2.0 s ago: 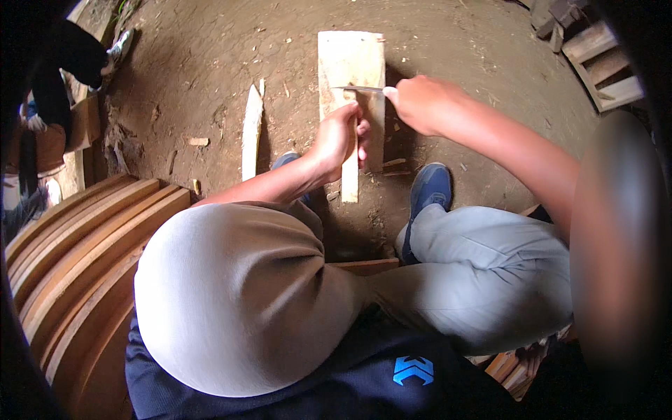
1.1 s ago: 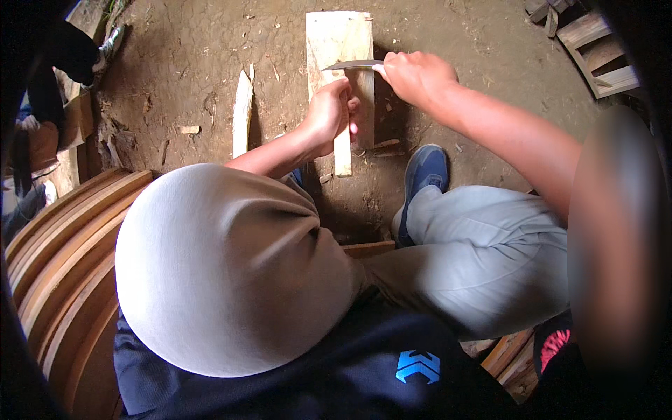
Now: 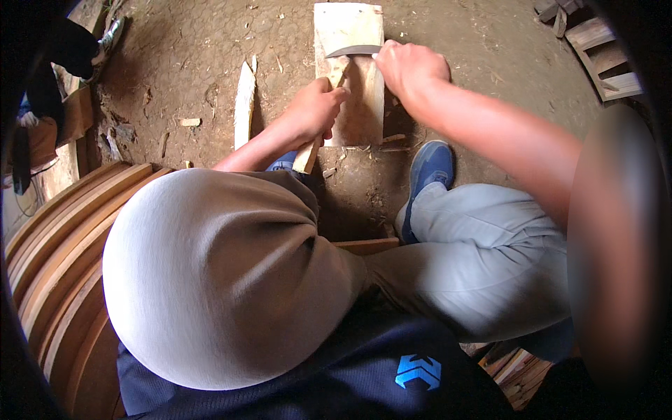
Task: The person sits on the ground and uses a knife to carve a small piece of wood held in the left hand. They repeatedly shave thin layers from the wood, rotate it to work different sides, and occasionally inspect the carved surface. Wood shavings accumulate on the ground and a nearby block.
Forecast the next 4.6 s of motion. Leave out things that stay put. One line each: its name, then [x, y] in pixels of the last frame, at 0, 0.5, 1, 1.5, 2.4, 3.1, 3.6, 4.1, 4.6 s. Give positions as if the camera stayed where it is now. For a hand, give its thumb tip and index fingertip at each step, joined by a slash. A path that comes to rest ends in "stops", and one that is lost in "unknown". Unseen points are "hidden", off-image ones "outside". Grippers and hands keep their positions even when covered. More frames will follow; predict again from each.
small wooden stick: [322, 115] [320, 116] [321, 118] [323, 123] [328, 124] [327, 127] [332, 126] [330, 119] [321, 126]
right hand: [392, 61]/[399, 64] [391, 50]/[420, 65] [391, 57]/[419, 69] [393, 59]/[420, 67] [389, 50]/[422, 63] [398, 62]/[422, 68] [409, 72]/[414, 75] [400, 73]/[403, 68] [386, 51]/[418, 56]

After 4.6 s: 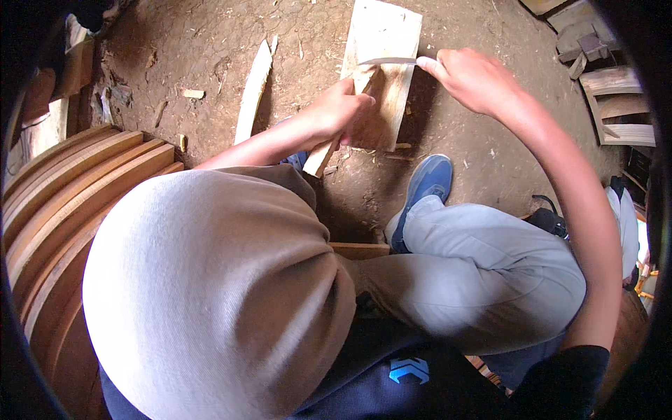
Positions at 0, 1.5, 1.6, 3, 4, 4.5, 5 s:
small wooden stick: [340, 122] [339, 123] [339, 123] [338, 89] [339, 84] [323, 45] [330, 70]
curved knife: [410, 61] [410, 69] [410, 69] [438, 53] [450, 56] [433, 62] [435, 36]
left hand: [375, 97]/[364, 104] [372, 100]/[350, 104] [372, 100]/[350, 104] [362, 99]/[342, 89] [354, 95]/[345, 78] [325, 57]/[334, 44] [341, 86]/[328, 80]
right hand: [425, 62]/[452, 74] [430, 78]/[449, 92] [431, 79]/[448, 92] [451, 66]/[466, 62] [465, 63]/[472, 58] [449, 61]/[474, 61] [448, 39]/[463, 59]

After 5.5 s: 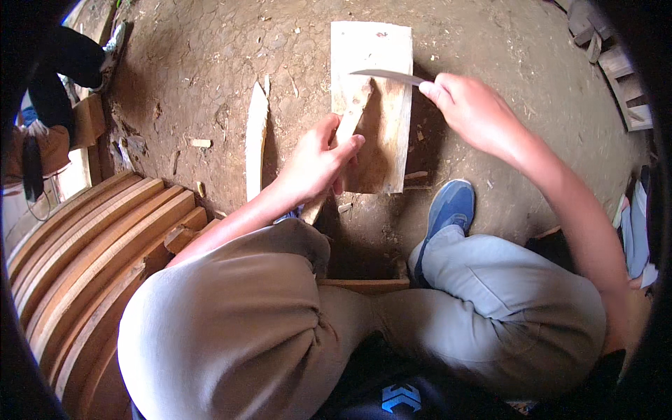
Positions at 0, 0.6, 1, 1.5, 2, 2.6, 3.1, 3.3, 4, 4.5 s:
small wooden stick: [337, 149] [354, 163] [363, 163] [389, 157] [385, 161] [381, 164] [380, 159] [380, 160] [389, 160] [393, 161]
curved knife: [412, 80] [410, 89] [404, 87] [403, 82] [412, 86] [415, 90] [414, 90] [412, 87] [415, 92] [418, 93]
left hand: [361, 140]/[351, 139] [378, 126]/[371, 129] [369, 113]/[370, 137] [385, 111]/[383, 133] [380, 111]/[381, 130] [379, 112]/[378, 129] [381, 112]/[380, 130] [379, 113]/[379, 132] [384, 111]/[383, 128] [387, 111]/[385, 127]
right hand: [428, 85]/[446, 101] [430, 94]/[448, 104] [432, 98]/[448, 109] [436, 100]/[441, 104] [437, 93]/[460, 106] [444, 106]/[452, 110] [442, 107]/[453, 108] [432, 97]/[453, 106] [428, 94]/[471, 124] [429, 95]/[469, 122]

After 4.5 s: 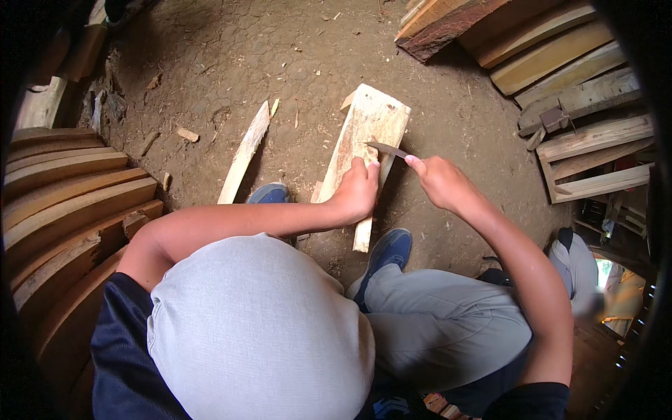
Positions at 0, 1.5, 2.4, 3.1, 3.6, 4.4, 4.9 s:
small wooden stick: [366, 201] [358, 191] [360, 192] [362, 198] [367, 199] [367, 199] [342, 174]
curved knife: [401, 154] [392, 151] [398, 153] [407, 154] [399, 147] [403, 145] [455, 126]
left hand: [375, 161]/[364, 174] [370, 156]/[361, 169] [368, 158]/[362, 170] [375, 165]/[367, 178] [377, 162]/[364, 172] [377, 166]/[369, 179] [362, 144]/[353, 158]
right hand: [411, 158]/[429, 182] [402, 157]/[410, 172] [408, 158]/[420, 177] [416, 157]/[432, 178] [410, 151]/[423, 168] [414, 149]/[429, 164] [453, 139]/[461, 145]

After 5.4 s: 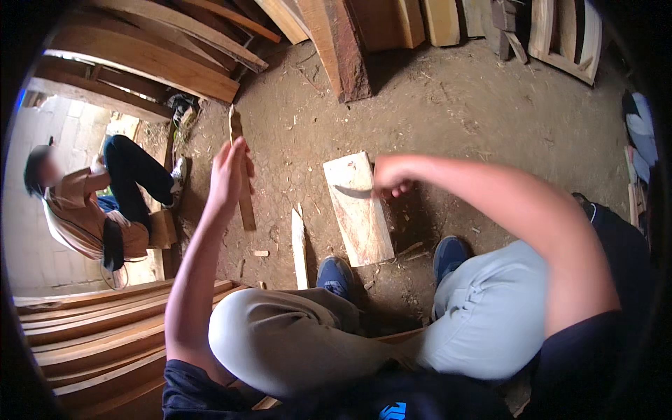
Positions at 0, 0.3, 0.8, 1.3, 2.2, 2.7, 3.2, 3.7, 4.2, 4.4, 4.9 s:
small wooden stick: [240, 168] [262, 122] [281, 150] [318, 155] [318, 147] [321, 149] [316, 146] [302, 149] [304, 152] [308, 150] [316, 151]
curved knife: [369, 194] [374, 112] [373, 120] [368, 84] [364, 82] [368, 87] [364, 86] [361, 86] [360, 93] [364, 93] [367, 91]
left hand: [242, 140]/[248, 153] [269, 95]/[269, 108] [290, 128]/[288, 138] [329, 141]/[328, 145] [339, 158]/[316, 155] [340, 156]/[327, 159] [329, 151]/[316, 149] [313, 150]/[305, 148] [311, 158]/[306, 147] [312, 159]/[311, 146] [325, 160]/[317, 145]
right hand: [375, 189]/[384, 190] [383, 121]/[388, 126] [389, 125]/[392, 124] [345, 106]/[364, 108] [345, 116]/[356, 104] [347, 113]/[359, 107] [341, 110]/[354, 106] [340, 113]/[350, 107] [344, 124]/[352, 111] [348, 126]/[355, 110] [354, 124]/[359, 110]

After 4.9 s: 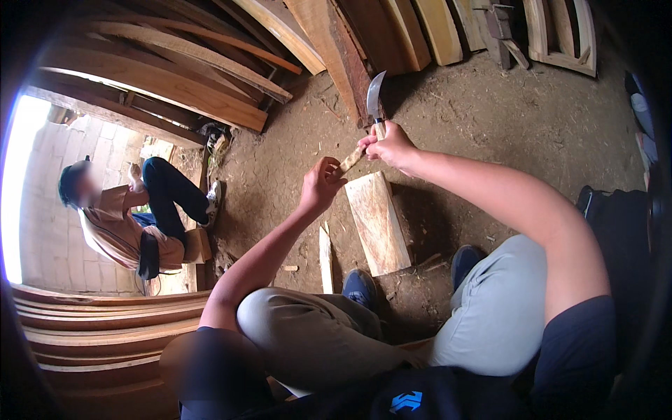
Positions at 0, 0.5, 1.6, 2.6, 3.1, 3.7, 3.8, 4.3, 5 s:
small wooden stick: [337, 172] [336, 186] [316, 172] [296, 150] [305, 149] [344, 190] [353, 205] [366, 236] [385, 245]
curved knife: [377, 117] [387, 150] [359, 130] [364, 89] [348, 107] [409, 134] [408, 143] [387, 187] [386, 202]
left hand: [345, 180]/[337, 167] [345, 183]/[344, 181] [319, 159]/[328, 168] [292, 131]/[306, 139] [304, 126]/[309, 135] [348, 172]/[344, 175] [360, 187]/[356, 192] [370, 215]/[368, 224] [380, 226]/[384, 223]
right hand: [368, 147]/[371, 134] [383, 172]/[389, 166] [371, 135]/[379, 142] [370, 102]/[376, 108] [357, 117]/[362, 125] [409, 138]/[408, 154] [409, 148]/[410, 163] [394, 187]/[410, 200] [391, 199]/[414, 201]

